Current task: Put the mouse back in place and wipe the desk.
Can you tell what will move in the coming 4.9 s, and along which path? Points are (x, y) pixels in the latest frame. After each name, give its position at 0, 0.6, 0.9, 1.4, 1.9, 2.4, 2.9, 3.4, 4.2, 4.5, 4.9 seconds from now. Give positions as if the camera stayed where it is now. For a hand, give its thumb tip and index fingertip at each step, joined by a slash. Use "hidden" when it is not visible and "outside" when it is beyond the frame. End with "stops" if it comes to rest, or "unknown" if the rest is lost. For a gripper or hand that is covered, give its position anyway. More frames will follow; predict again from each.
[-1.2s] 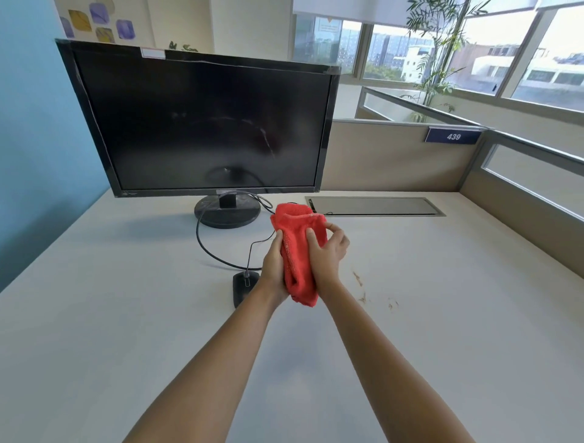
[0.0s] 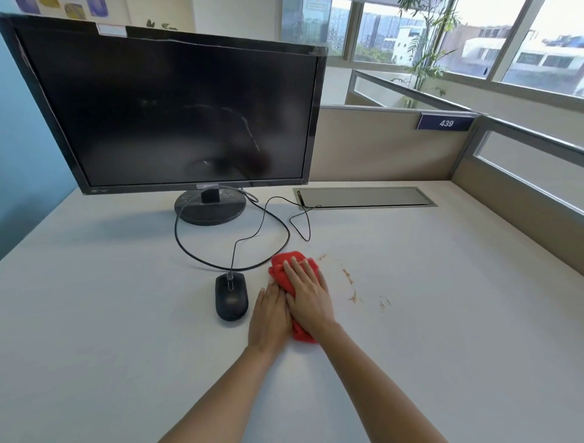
red cloth: (298, 292) (297, 280) (314, 270) (359, 284) (423, 336) outside outside outside (425, 307) (392, 272) (384, 249)
left hand: (285, 298)/(283, 273) (276, 299)/(269, 276) (274, 298)/(268, 274) (280, 308)/(275, 283) (321, 361)/(313, 329) (375, 442)/(356, 397) outside/(369, 418) outside/(392, 400) (421, 287)/(423, 272) (408, 264)/(400, 241) (374, 220)/(380, 226)
right hand: (287, 287)/(286, 258) (274, 275)/(279, 253) (296, 262)/(302, 244) (342, 276)/(352, 258) (404, 328)/(413, 304) outside/(536, 414) outside outside (458, 271)/(445, 260) (417, 249)/(394, 241) (385, 231)/(377, 226)

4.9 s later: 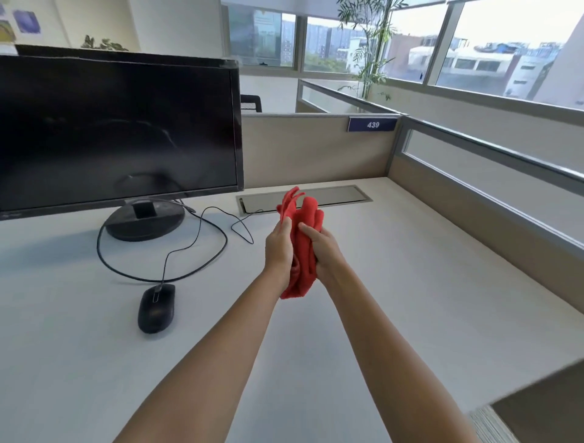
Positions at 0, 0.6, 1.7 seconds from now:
red cloth: (300, 244) (333, 230) (342, 223)
left hand: (286, 218)/(297, 223) (306, 217)/(309, 214) (336, 210)/(328, 201)
right hand: (299, 227)/(294, 224) (345, 223)/(344, 222) (351, 208)/(351, 200)

